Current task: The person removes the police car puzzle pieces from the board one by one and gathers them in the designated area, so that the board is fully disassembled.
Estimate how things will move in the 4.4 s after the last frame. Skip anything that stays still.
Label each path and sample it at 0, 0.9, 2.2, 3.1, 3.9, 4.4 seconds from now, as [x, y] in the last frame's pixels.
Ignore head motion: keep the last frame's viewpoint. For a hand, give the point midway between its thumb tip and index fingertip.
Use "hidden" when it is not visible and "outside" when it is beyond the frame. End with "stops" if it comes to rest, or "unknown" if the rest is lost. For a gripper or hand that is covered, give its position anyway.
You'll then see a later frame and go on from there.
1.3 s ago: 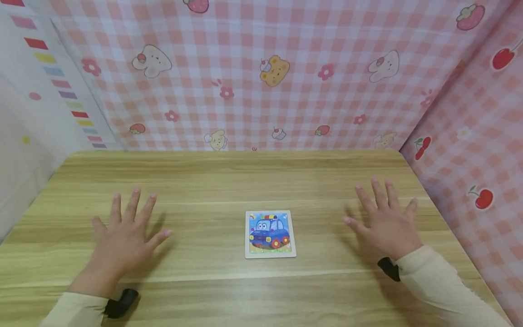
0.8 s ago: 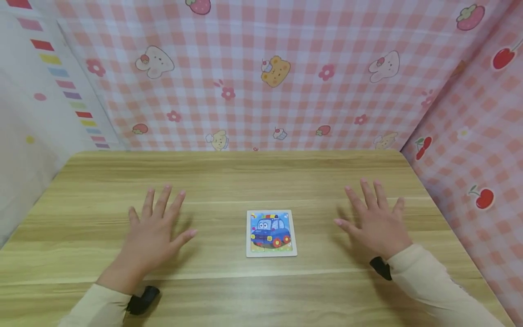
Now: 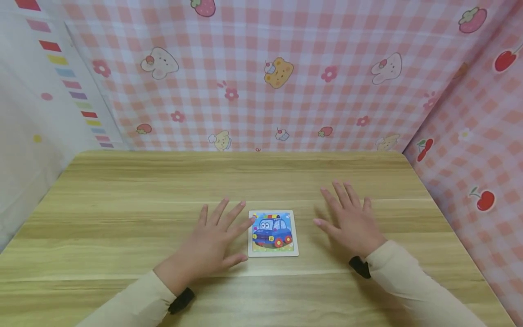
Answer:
left hand: [250, 235] [278, 268] [279, 277] [279, 276] unknown
right hand: [314, 202] [289, 203] [260, 212] stops

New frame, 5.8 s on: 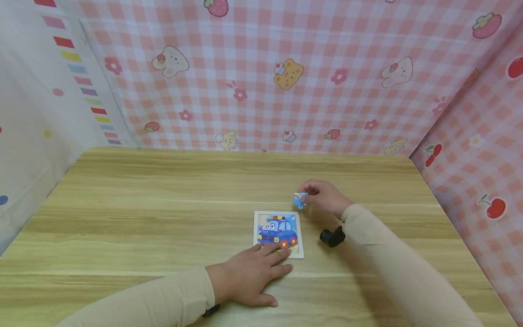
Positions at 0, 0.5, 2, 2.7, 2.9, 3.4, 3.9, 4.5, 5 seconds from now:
blue corner puzzle piece with yellow mark: [300, 200] [310, 203] [317, 210] stops
right hand: [296, 195] [306, 199] [311, 207] [312, 208] [311, 207] [309, 201] [292, 201] [277, 212] [275, 216]

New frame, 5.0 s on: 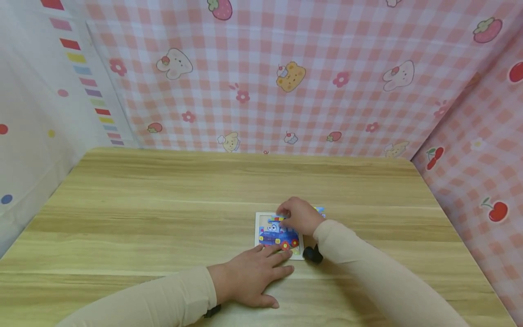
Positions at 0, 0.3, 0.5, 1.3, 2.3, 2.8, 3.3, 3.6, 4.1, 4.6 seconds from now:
puzzle piece with police siren lights: [278, 220] [278, 220] [278, 219] [279, 219] [278, 220] [278, 220] [278, 220] [278, 220] [285, 208] [303, 199]
right hand: [276, 218] [276, 219] [276, 219] [276, 218] [276, 217] [277, 217] [277, 217] [277, 217] [284, 205] [299, 196]

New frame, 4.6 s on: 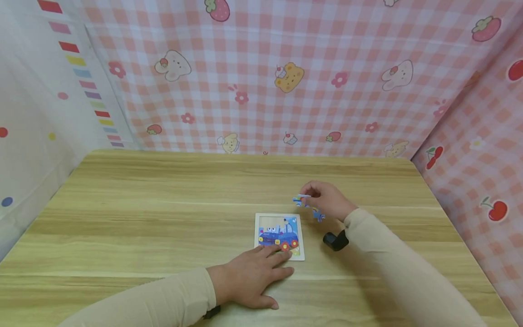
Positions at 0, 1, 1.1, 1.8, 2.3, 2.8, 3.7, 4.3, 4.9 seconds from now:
puzzle piece with police siren lights: [302, 200] [333, 203] [334, 204] [338, 211] stops
right hand: [298, 197] [327, 199] [328, 200] [332, 208] [331, 209] [329, 209] [328, 210] [329, 204] [309, 205]

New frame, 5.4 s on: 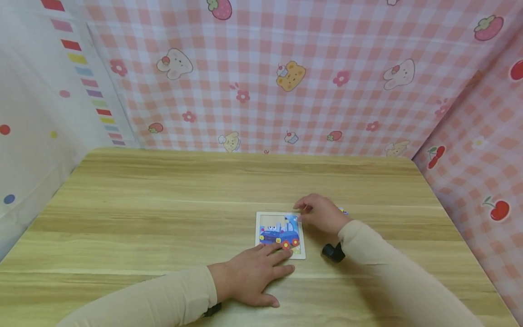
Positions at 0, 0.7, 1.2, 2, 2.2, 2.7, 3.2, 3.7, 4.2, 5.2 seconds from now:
blue corner puzzle piece with white mark: [293, 221] [292, 221] [292, 220] [292, 218] [292, 218] [292, 219] [300, 212] [317, 204] [335, 201] [357, 210]
right hand: [294, 211] [286, 221] [285, 224] [284, 221] [284, 218] [286, 215] [294, 207] [309, 199] [327, 196] [347, 204]

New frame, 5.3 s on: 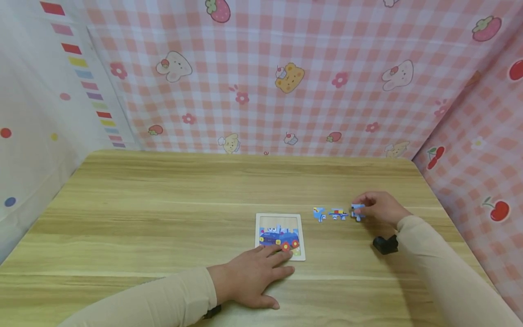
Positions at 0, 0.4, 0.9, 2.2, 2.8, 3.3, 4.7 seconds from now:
right hand: [347, 206] [349, 208] [350, 210] [350, 209] [341, 193] [316, 195] [266, 228]

